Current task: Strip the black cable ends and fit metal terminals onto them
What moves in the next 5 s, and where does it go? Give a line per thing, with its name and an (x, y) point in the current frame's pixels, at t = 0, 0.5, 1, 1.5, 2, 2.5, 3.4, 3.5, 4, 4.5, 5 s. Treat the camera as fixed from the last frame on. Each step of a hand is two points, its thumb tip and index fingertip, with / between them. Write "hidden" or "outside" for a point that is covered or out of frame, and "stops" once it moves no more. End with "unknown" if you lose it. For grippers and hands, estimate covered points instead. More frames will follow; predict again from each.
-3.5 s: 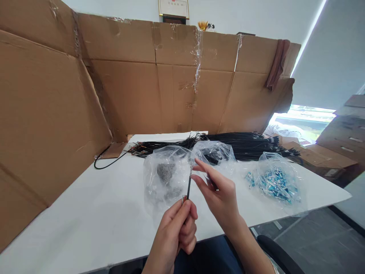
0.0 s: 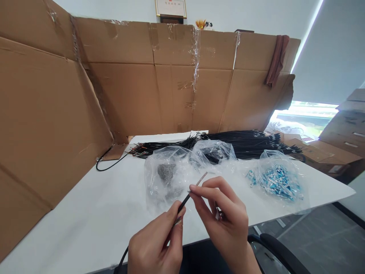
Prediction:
black cable with stripped ends: (183, 204) (182, 209) (192, 215) (189, 198) (186, 196) (193, 212) (191, 219) (193, 220) (190, 217) (187, 212) (188, 206)
red-handled thread snips: (220, 213) (269, 211) (240, 209) (222, 190) (228, 199) (225, 200) (228, 207) (228, 207) (228, 210) (231, 210) (226, 203)
left hand: (181, 218)/(186, 203) (177, 213)/(188, 204) (178, 219)/(185, 214) (178, 211)/(185, 202) (185, 202)/(191, 223) (192, 213)/(197, 242) unknown
right hand: (196, 196)/(189, 191) (235, 209)/(229, 199) (202, 208)/(206, 208) (201, 188)/(201, 189) (203, 193)/(200, 189) (198, 201)/(198, 202) (199, 209)/(205, 214) (198, 212)/(202, 212) (197, 210)/(201, 215) (203, 206)/(202, 203) (195, 202)/(200, 204)

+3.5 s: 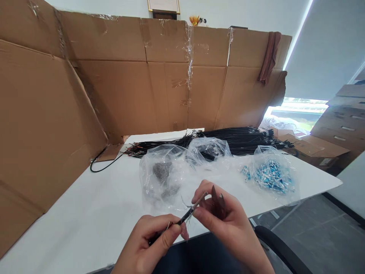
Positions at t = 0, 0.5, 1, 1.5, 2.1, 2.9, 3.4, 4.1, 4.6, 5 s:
black cable with stripped ends: (184, 218) (182, 216) (179, 210) (180, 204) (179, 201) (183, 199) (181, 201) (181, 208) (174, 201) (174, 201)
red-handled thread snips: (218, 204) (218, 207) (222, 207) (217, 200) (215, 202) (214, 196) (218, 200) (219, 205) (204, 200) (201, 200)
right hand: (189, 210)/(193, 210) (189, 208)/(192, 213) (195, 204)/(194, 201) (186, 200)/(191, 202) (191, 195)/(187, 201) (190, 193)/(191, 194) (192, 196)/(190, 200) (196, 197)/(195, 193) (194, 206)/(191, 196) (193, 206)/(190, 196)

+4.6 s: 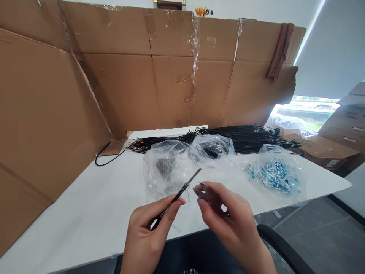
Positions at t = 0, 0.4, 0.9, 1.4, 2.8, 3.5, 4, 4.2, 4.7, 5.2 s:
black cable with stripped ends: (178, 196) (178, 196) (179, 195) (184, 196) (190, 204) (171, 184) (169, 175) (169, 174) (161, 178) (164, 180)
red-handled thread snips: (209, 196) (207, 196) (205, 193) (203, 192) (208, 203) (184, 183) (178, 177) stops
left hand: (179, 205)/(184, 201) (181, 204)/(185, 199) (174, 206)/(179, 196) (181, 210)/(187, 198) (185, 208)/(182, 238) (171, 188)/(169, 205) (169, 177)/(168, 189) (167, 177)/(167, 188) (162, 177)/(162, 190) (165, 179)/(166, 191)
right hand: (198, 201)/(196, 191) (197, 202)/(195, 192) (193, 198)/(193, 190) (191, 196)/(191, 194) (185, 207)/(199, 207) (176, 185)/(188, 198) (171, 178)/(184, 183) (173, 177)/(184, 182) (175, 181)/(188, 184) (175, 181)/(186, 184)

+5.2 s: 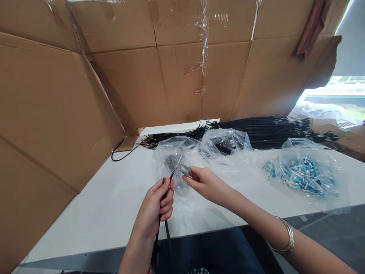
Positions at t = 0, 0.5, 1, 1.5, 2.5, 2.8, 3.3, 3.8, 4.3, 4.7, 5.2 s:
black cable with stripped ends: (171, 177) (172, 177) (174, 178) (178, 174) (177, 176) (178, 177) (180, 178) (180, 178) (177, 178) (175, 178) (171, 178)
red-handled thread snips: (189, 173) (189, 173) (189, 172) (188, 171) (188, 173) (188, 172) (189, 173) (187, 176) (191, 165) (187, 168) (190, 167)
left hand: (172, 177)/(173, 188) (172, 178)/(174, 188) (174, 178)/(175, 189) (179, 175)/(180, 185) (179, 177)/(180, 183) (180, 177)/(181, 183) (183, 178)/(183, 184) (182, 180)/(183, 185) (180, 182)/(181, 187) (178, 181)/(180, 184) (172, 180)/(175, 185)
right hand: (183, 178)/(195, 182) (183, 178)/(195, 182) (183, 177)/(194, 182) (180, 177)/(196, 181) (181, 181)/(195, 180) (182, 180)/(193, 181) (183, 182)/(197, 180) (183, 183)/(192, 183) (181, 168)/(194, 173) (178, 173)/(188, 175) (188, 173)/(195, 174)

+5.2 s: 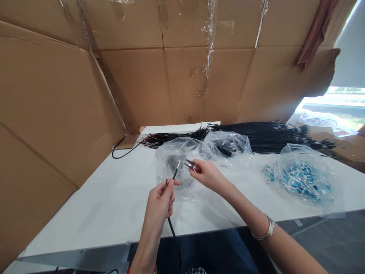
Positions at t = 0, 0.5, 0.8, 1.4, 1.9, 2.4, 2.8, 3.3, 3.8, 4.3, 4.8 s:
black cable with stripped ends: (175, 176) (177, 175) (177, 175) (177, 175) (184, 179) (188, 188) (183, 175) (181, 172) (176, 173) stops
red-handled thread snips: (193, 166) (193, 165) (192, 166) (197, 165) (204, 168) (206, 173) (199, 164) (195, 163) (203, 164) (230, 193) (213, 228)
left hand: (176, 178)/(179, 183) (179, 178)/(181, 184) (178, 178)/(180, 183) (182, 180)/(184, 182) (188, 187)/(188, 183) (186, 194)/(188, 183) (180, 183)/(181, 174) (176, 181)/(179, 175) (174, 180)/(176, 178) (174, 180)/(175, 180) (176, 181)/(176, 181)
right hand: (191, 172)/(198, 173) (183, 167)/(196, 173) (184, 171)/(195, 174) (191, 167)/(193, 171) (189, 173)/(203, 177) (191, 176)/(197, 181) (187, 167)/(189, 172) (190, 165)/(193, 171) (200, 170)/(204, 174) (215, 190)/(220, 201) (216, 233)/(204, 224)

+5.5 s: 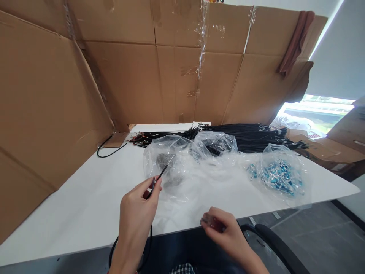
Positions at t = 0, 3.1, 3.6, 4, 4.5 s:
black cable with stripped ends: (162, 173) hidden hidden hidden (179, 186)
red-handled thread snips: (212, 222) hidden hidden (210, 186) (205, 174)

